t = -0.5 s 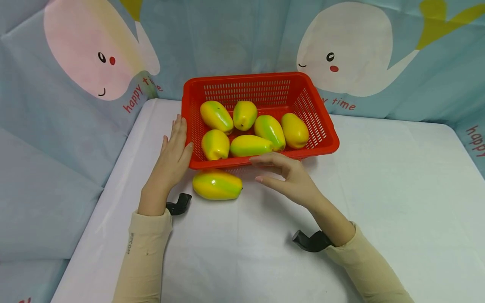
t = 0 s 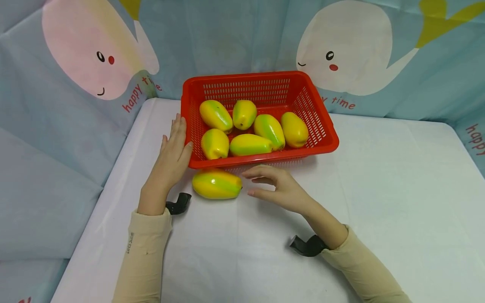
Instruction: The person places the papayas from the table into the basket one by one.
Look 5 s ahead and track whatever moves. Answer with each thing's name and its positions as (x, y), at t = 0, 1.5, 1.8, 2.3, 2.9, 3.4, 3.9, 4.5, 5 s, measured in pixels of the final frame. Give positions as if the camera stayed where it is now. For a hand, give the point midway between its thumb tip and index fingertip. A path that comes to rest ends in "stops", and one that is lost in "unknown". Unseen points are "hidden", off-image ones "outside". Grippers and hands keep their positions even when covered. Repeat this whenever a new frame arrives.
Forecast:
yellow-green papaya: (217, 185) (216, 187) (219, 189) (225, 193) (229, 189) (237, 177) (247, 164) (258, 144) (268, 123)
right hand: (240, 185) (226, 188) (228, 188) (235, 190) (241, 185) (250, 176) (262, 164) (272, 145) (279, 124)

